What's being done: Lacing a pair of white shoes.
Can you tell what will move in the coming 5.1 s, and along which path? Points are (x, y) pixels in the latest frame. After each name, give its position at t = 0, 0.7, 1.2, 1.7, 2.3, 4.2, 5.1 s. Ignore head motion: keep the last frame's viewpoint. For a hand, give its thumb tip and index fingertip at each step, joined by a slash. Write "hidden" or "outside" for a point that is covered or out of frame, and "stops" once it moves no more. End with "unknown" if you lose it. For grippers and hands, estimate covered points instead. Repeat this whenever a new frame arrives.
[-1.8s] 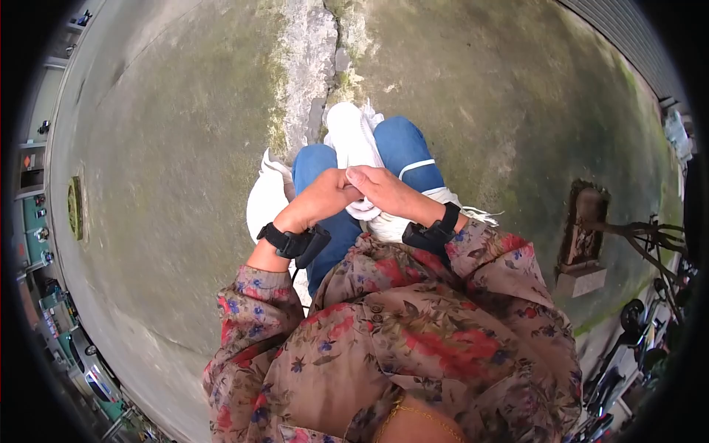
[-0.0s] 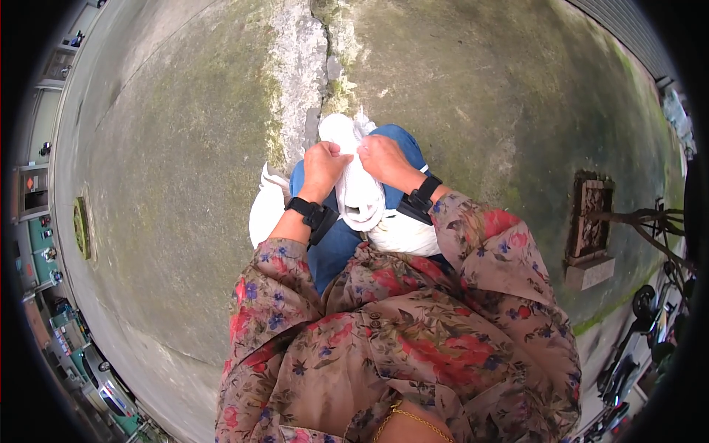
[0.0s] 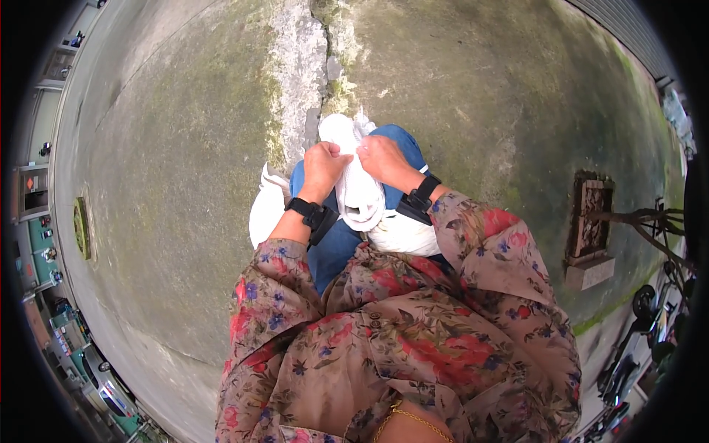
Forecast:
flat white shoelace: (354, 153) (347, 150) (350, 152) (337, 159) (365, 153) (366, 156) (434, 155)
left hand: (350, 159)/(336, 153) (344, 158)/(338, 154) (207, 165)/(210, 169) (115, 264)/(120, 267) (354, 153)/(356, 156) (362, 163)/(354, 164) (315, 158)/(319, 146)
right hand: (361, 150)/(365, 153) (356, 149)/(352, 143) (401, 159)/(403, 152) (641, 125)/(638, 107) (387, 161)/(390, 164) (374, 164)/(370, 155) (667, 163)/(661, 161)

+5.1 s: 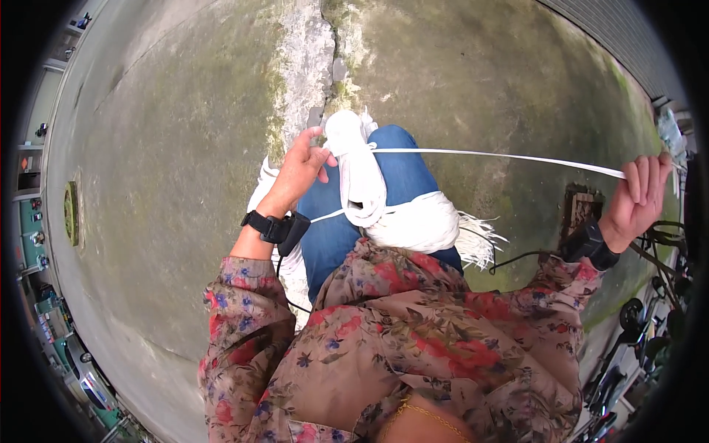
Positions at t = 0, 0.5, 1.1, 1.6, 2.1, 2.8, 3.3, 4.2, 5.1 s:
flat white shoelace: (443, 152) (380, 149) (411, 173) (375, 170) (382, 170) (383, 172) (415, 168) (398, 169) (408, 172)
left hand: (324, 150)/(328, 139) (359, 132)/(358, 133) (348, 139)/(348, 143) (334, 151)/(332, 155) (339, 155)/(336, 161) (345, 159)/(338, 159) (343, 166)/(339, 163) (391, 188)/(395, 185) (340, 154)/(336, 146)
right hand: (653, 163)/(648, 161) (382, 149)/(383, 159) (449, 157)/(443, 159) (349, 149)/(353, 142) (350, 143)/(358, 140) (361, 133)/(365, 150) (350, 165)/(359, 166) (396, 148)/(390, 160) (368, 189)/(366, 194)

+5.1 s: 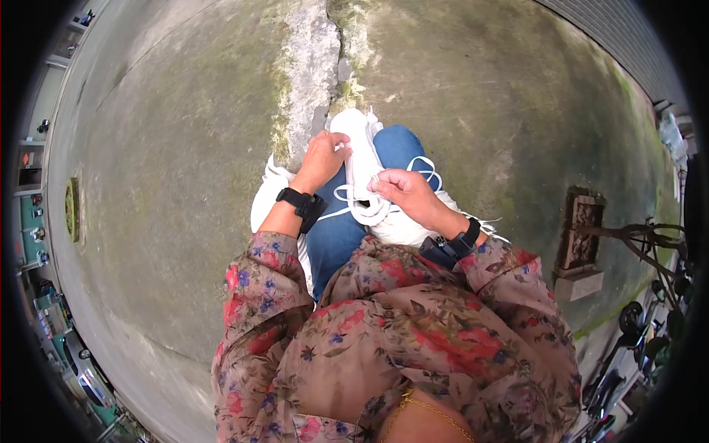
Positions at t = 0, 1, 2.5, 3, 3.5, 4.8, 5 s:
flat white shoelace: (415, 169) (466, 105) (448, 74) (450, 100) (406, 135) (370, 151) (370, 150)
left hand: (348, 150)/(344, 142) (348, 147)/(346, 138) (354, 164)/(347, 141) (356, 173)/(352, 165) (175, 125)/(182, 131) (341, 172)/(341, 174) (342, 164)/(341, 166)

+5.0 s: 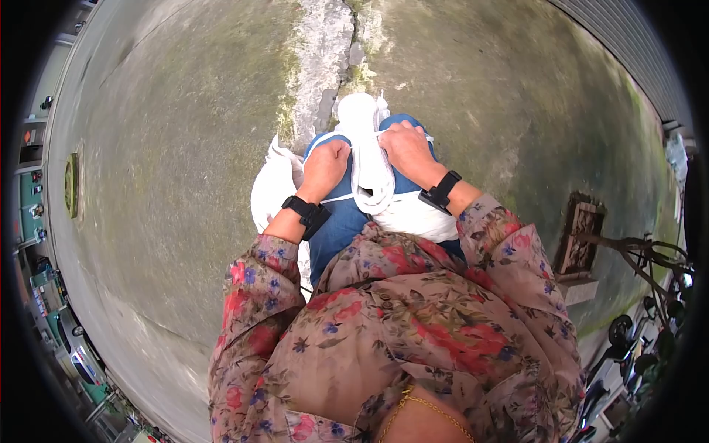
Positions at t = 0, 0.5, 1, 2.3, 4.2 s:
flat white shoelace: (376, 135) (382, 134) (385, 133) (492, 125) (405, 131)
left hand: (347, 148)/(345, 149) (350, 147)/(344, 147) (351, 157)/(350, 150) (357, 125)/(362, 118) (186, 87)/(193, 93)
right hand: (388, 148)/(387, 145) (382, 152)/(393, 149) (389, 153)/(386, 145) (651, 82)/(639, 84) (638, 65)/(636, 65)

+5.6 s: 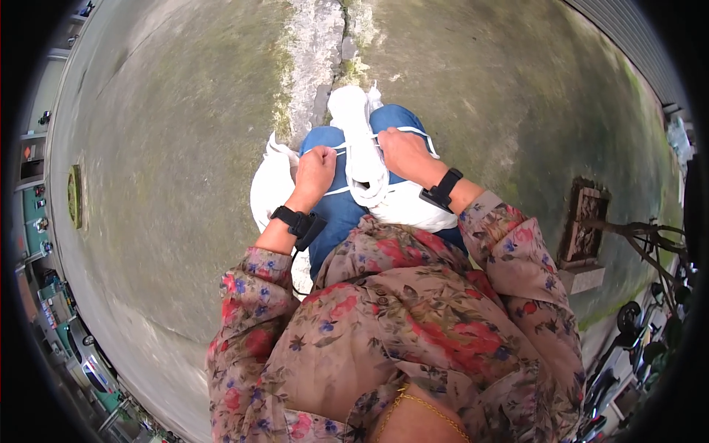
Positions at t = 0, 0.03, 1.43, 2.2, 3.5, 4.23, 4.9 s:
flat white shoelace: (371, 137) (371, 137) (374, 135) (473, 114) (443, 95) (436, 80) (336, 147)
left hand: (332, 152)/(330, 157) (333, 151)/(330, 157) (360, 140)/(356, 134) (374, 123)/(374, 115) (338, 134)/(340, 123) (355, 133)/(357, 140) (309, 139)/(315, 137)

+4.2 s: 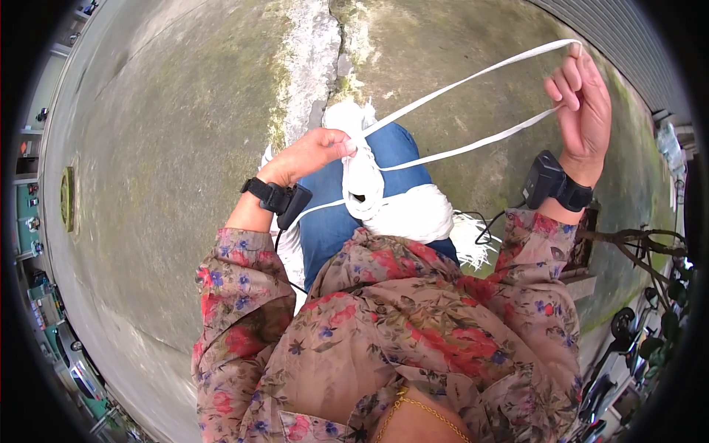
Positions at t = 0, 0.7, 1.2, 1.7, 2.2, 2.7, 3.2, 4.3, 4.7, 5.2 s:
flat white shoelace: (432, 96) (333, 161) (369, 162) (375, 161) (376, 162) (374, 162) (388, 161) (412, 152) (413, 151) (331, 164)
left hand: (353, 147)/(354, 154) (308, 152)/(313, 151) (350, 169)/(345, 169) (356, 163)/(360, 171) (361, 168)/(356, 166) (356, 164)/(351, 168) (371, 165)/(368, 155) (302, 97)/(300, 84) (344, 162)/(342, 142) (253, 168)/(243, 152)
right hand: (586, 63)/(568, 45) (389, 152)/(383, 156) (374, 169)/(372, 164) (376, 166)/(374, 162) (373, 166)/(372, 160) (371, 166)/(373, 160) (405, 104)/(408, 116) (368, 165)/(369, 167) (368, 159)/(366, 155) (376, 130)/(374, 131)

